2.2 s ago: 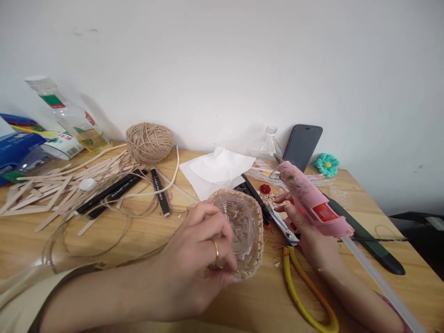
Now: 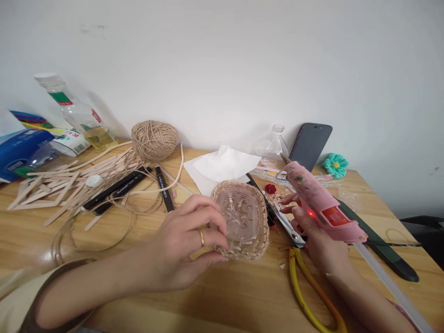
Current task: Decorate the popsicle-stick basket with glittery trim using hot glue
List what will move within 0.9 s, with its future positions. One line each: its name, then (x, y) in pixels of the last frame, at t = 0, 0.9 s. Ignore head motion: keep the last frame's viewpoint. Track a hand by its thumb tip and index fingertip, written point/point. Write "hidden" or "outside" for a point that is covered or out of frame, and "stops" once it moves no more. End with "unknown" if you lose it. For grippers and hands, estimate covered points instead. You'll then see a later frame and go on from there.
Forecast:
left hand: (221, 248)/(229, 249) (216, 240)/(223, 235)

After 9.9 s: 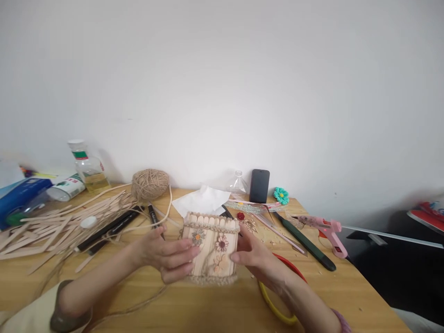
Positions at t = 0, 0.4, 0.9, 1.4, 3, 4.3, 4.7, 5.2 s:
popsicle-stick basket: (211, 248) (212, 216) (206, 186) (196, 181) (184, 214) (193, 183) (201, 171) (204, 170)
left hand: (183, 262)/(184, 270) (179, 218)/(183, 199) (184, 189)/(198, 184) (176, 170)/(197, 168) (183, 196)/(198, 194) (191, 176)/(198, 175) (198, 177)/(194, 170) (190, 170)/(198, 168)
right hand: (230, 259)/(220, 221) (226, 226)/(225, 198) (213, 196)/(225, 175) (202, 197)/(216, 168) (189, 208)/(188, 208) (197, 204)/(209, 170) (201, 192)/(218, 169) (207, 186)/(212, 173)

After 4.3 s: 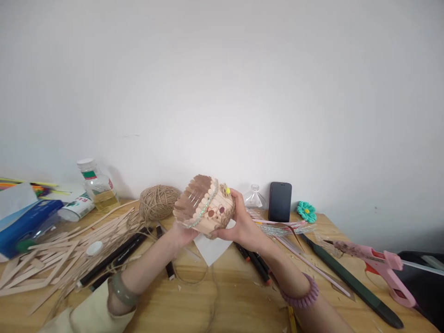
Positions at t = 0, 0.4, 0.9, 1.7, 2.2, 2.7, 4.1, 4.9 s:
popsicle-stick basket: (204, 205) (213, 191) (216, 191) (210, 194) (211, 195) (201, 188) (243, 189) (221, 247)
left hand: (202, 196)/(209, 194) (210, 200)/(205, 189) (201, 192)/(210, 187) (196, 201)/(204, 193) (197, 199)/(205, 192) (183, 187)/(203, 187) (210, 209)/(207, 191) (207, 278)/(222, 246)
right hand: (210, 235)/(222, 189) (214, 219)/(231, 186) (221, 211)/(225, 192) (221, 212)/(227, 188) (223, 211)/(225, 189) (210, 228)/(217, 195) (251, 191)/(236, 186) (258, 226)/(261, 218)

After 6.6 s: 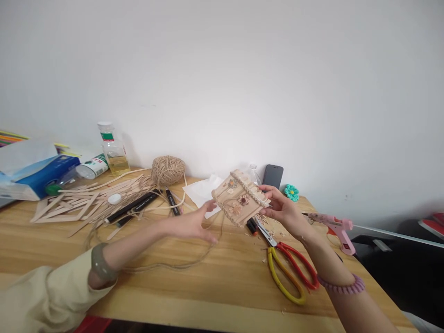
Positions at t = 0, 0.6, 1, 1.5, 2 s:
popsicle-stick basket: (240, 198) (233, 226) (229, 223) stops
white paper tissue: (203, 192) (207, 187) (207, 189) (206, 189) (214, 190)
loose length of jute twine: (173, 266) (148, 234) (146, 238) (140, 247) (145, 245)
black marker pen: (173, 203) (163, 193) (160, 192) stops
left hand: (217, 244)/(223, 202) (196, 209)/(201, 200) (192, 201)/(199, 199) (193, 203)/(193, 197) (213, 196)/(212, 197)
right hand: (260, 209)/(265, 205) (257, 228)/(256, 220) (256, 211)/(246, 207) (251, 216)/(252, 223) (256, 228)/(253, 218)

